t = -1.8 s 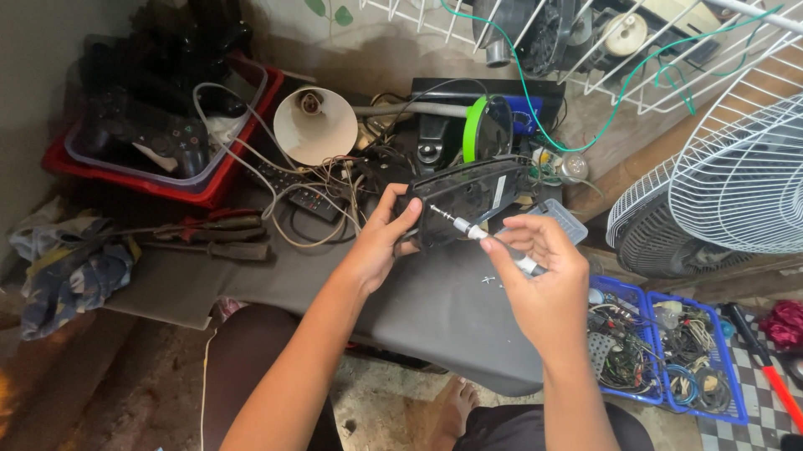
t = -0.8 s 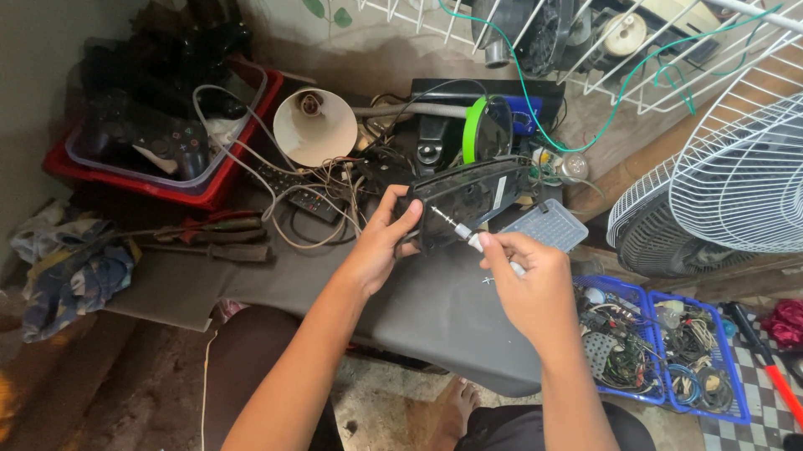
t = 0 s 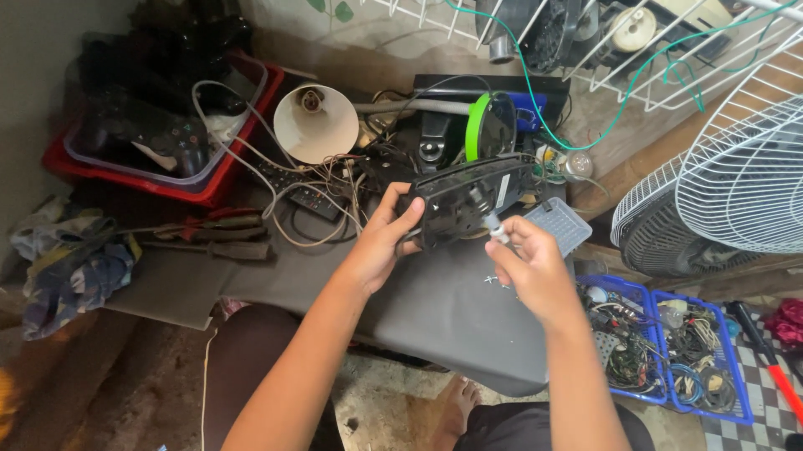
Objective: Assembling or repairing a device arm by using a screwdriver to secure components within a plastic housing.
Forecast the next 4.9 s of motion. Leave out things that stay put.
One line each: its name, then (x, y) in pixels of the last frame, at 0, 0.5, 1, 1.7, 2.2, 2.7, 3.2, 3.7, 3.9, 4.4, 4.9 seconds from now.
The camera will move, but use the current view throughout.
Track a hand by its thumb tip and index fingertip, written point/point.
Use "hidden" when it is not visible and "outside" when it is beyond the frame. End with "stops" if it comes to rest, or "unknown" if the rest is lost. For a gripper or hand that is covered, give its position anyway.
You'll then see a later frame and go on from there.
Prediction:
white and grey precision screwdriver: (496, 227) (481, 214) (478, 215) (519, 207) (504, 210) (519, 224) (499, 265) (495, 262) (507, 240) (529, 205) (517, 193)
black plastic housing with arm: (467, 174) (465, 174) (464, 176) (463, 186) (458, 190) (469, 184) (467, 187) (466, 189) (457, 196) (450, 195) (435, 185)
black plastic cover plate: (467, 207) (469, 197) (467, 198) (466, 213) (466, 211) (477, 206) (477, 203) (474, 207) (466, 212) (450, 223) (438, 215)
small silver screw: (435, 207) (435, 208) (440, 207) (484, 211) (474, 214) (492, 234) (491, 276) hidden hidden hidden hidden
left hand: (422, 198)/(424, 195) (422, 199)/(424, 195) (423, 199)/(423, 191) (425, 213)/(407, 185) (450, 245)/(433, 183) (447, 231)/(463, 197) (445, 231)/(464, 225) (440, 233)/(457, 211) (441, 237)/(434, 185) (446, 220)/(439, 183) (427, 214)/(414, 179)
right hand: (488, 243)/(488, 247) (436, 214)/(443, 210) (446, 215)/(447, 212) (488, 217)/(484, 216) (480, 216)/(473, 215) (503, 233)/(498, 233) (497, 279)/(495, 278) (495, 267)/(491, 266) (495, 240)/(490, 262) (502, 191)/(513, 195) (485, 192)/(492, 190)

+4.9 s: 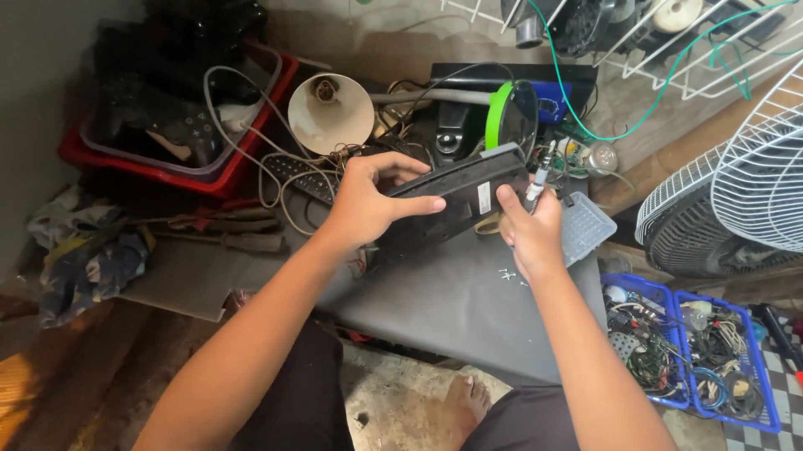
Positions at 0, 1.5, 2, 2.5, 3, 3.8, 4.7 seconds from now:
white and grey precision screwdriver: (537, 185) (494, 247) (490, 257) (480, 258) (483, 259) (473, 264) (466, 264)
black plastic housing with arm: (452, 177) (471, 143) (473, 143) (479, 156) (478, 158) (474, 153) (475, 159)
black plastic cover plate: (454, 208) (479, 173) (481, 175) (485, 185) (482, 188) stops
left hand: (443, 206)/(431, 170) (439, 239)/(432, 151) (437, 244)/(435, 156) (442, 250)/(443, 167) (445, 247)/(443, 164) (440, 245)/(437, 160) (442, 254)/(443, 167)
right hand: (503, 184)/(510, 183) (498, 260)/(495, 243) (496, 266)/(499, 258) (482, 269)/(482, 267) (485, 256)/(499, 277) (470, 270)/(476, 262) (468, 269)/(489, 290)

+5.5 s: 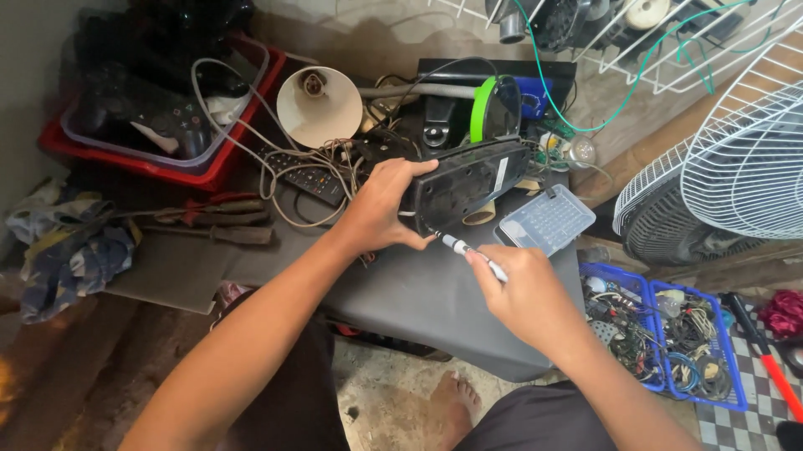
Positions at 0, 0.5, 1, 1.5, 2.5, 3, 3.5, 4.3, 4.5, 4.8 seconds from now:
right hand: (475, 255)/(474, 274) (483, 249)/(474, 259) (482, 250)/(481, 272) (487, 247)/(492, 281) (468, 253)/(475, 258) (482, 244)/(481, 255) (472, 258)/(487, 243) (489, 238)/(488, 252) (488, 242)/(485, 240) (477, 260)/(490, 236)

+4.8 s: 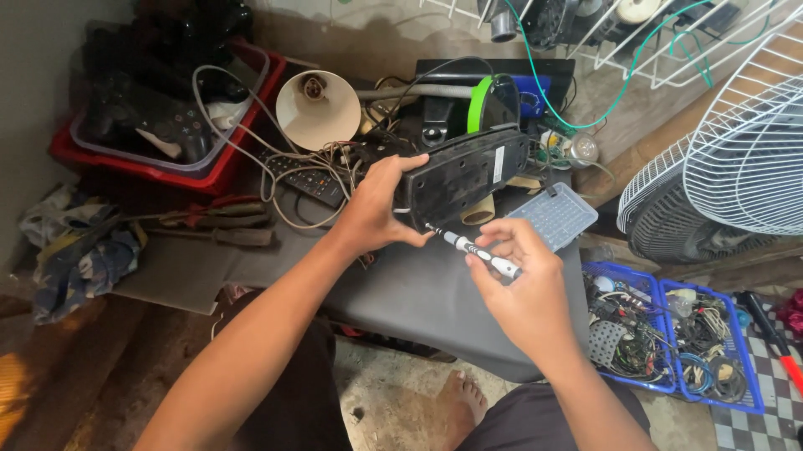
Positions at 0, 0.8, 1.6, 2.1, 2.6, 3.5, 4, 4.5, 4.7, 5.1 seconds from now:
white and grey precision screwdriver: (474, 249) (472, 251) (477, 250) (477, 249) (493, 251) (530, 227) (532, 225) (539, 231) (541, 231) (559, 225)
black plastic housing with arm: (459, 144) (460, 144) (461, 143) (461, 143) (460, 142) (457, 184) (455, 184) (451, 181) (451, 189) (451, 189)
black plastic cover plate: (467, 178) (466, 178) (466, 177) (467, 177) (466, 177) (461, 204) (459, 203) (495, 177) (450, 212) (450, 212)
small silver screw: hidden hidden (428, 224) (428, 224) (436, 226) (481, 193) (484, 191) (506, 208) (504, 208) (513, 268)
left hand: (430, 240)/(423, 161) (430, 241)/(421, 162) (430, 238)/(423, 159) (432, 238)/(423, 159) (433, 237)/(422, 160) (427, 241)/(427, 197) (440, 234)/(443, 177) (502, 207)/(501, 205) (493, 205)/(493, 203) (505, 265)/(507, 261)
right hand: (472, 260)/(485, 236) (481, 247)/(480, 255) (480, 255)/(493, 238) (485, 250)/(486, 247) (501, 254)/(504, 246) (542, 231)/(542, 229) (544, 228)/(544, 228) (547, 230)/(544, 229) (549, 231)/(547, 228) (569, 225)/(571, 222)

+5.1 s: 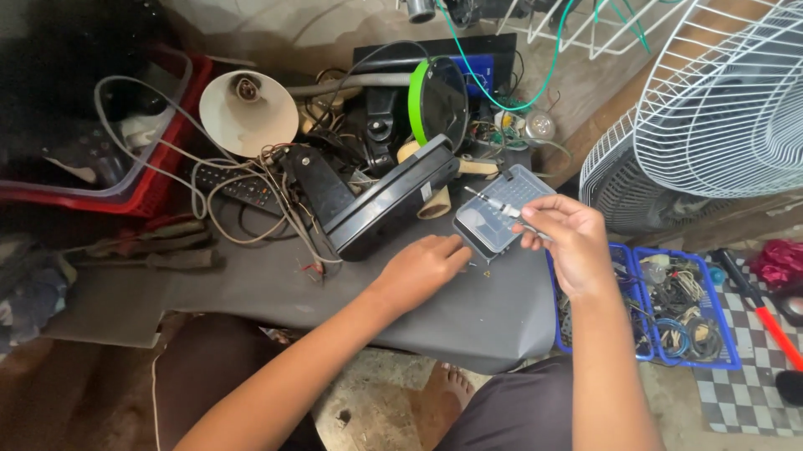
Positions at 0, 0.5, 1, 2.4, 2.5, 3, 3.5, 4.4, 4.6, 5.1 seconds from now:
white and grey precision screwdriver: (512, 213) (502, 217) (501, 196) (516, 178) (521, 177) (545, 172) (560, 185) (540, 160) (519, 156) (481, 176)
black plastic housing with arm: (388, 194) (388, 194) (390, 180) (392, 183) (394, 182) (385, 186) (385, 186) (383, 158) (376, 153) (375, 157)
black plastic cover plate: (400, 210) (400, 210) (407, 195) (444, 230) (462, 246) (465, 231) (485, 192) (454, 139) (422, 128) (422, 128)
small silver screw: (470, 262) (453, 252) (434, 242) stops
left hand: (462, 260)/(464, 256) (470, 266)/(463, 258) (389, 195)/(376, 158) (382, 183)/(382, 178) (382, 187)/(381, 170) (438, 240)/(448, 208) (412, 217)/(417, 197) (364, 194)/(350, 172) (362, 190)/(351, 168) (345, 202)/(346, 182)
right hand: (522, 213)/(524, 209) (510, 217)/(511, 212) (471, 207)/(482, 208) (488, 192)/(465, 177) (492, 201)/(459, 184) (505, 196)/(472, 172) (523, 178)/(550, 179) (495, 147)/(532, 150) (470, 158)/(511, 150) (448, 175)/(450, 182)

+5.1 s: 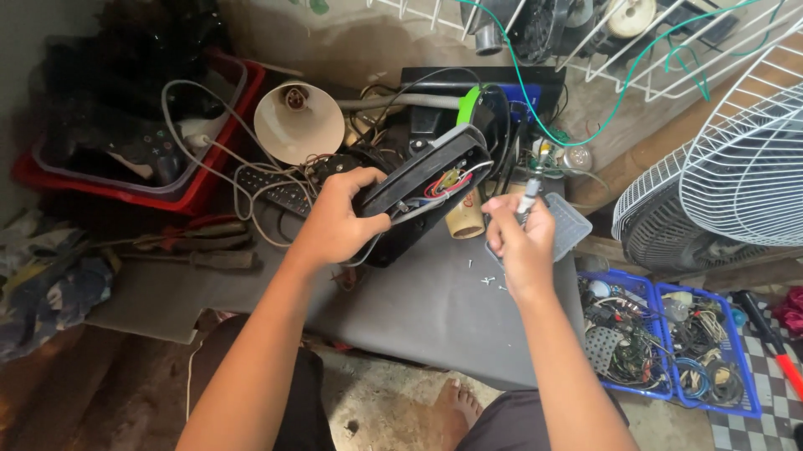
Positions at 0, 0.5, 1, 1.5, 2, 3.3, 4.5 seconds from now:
white and grey precision screwdriver: (526, 203) (509, 192) (503, 183) (501, 222) (489, 221) (490, 230) (492, 235)
left hand: (391, 217)/(393, 198) (386, 227)/(394, 209) (439, 207)/(428, 173) (436, 207)/(429, 175) (432, 198)/(430, 162) (433, 207)/(431, 178) (433, 218)/(433, 184)
right hand: (493, 200)/(494, 206) (473, 197)/(479, 182) (472, 191)/(481, 174) (498, 237)/(507, 214) (489, 227)/(494, 216) (486, 235)/(489, 226) (509, 243)/(488, 226)

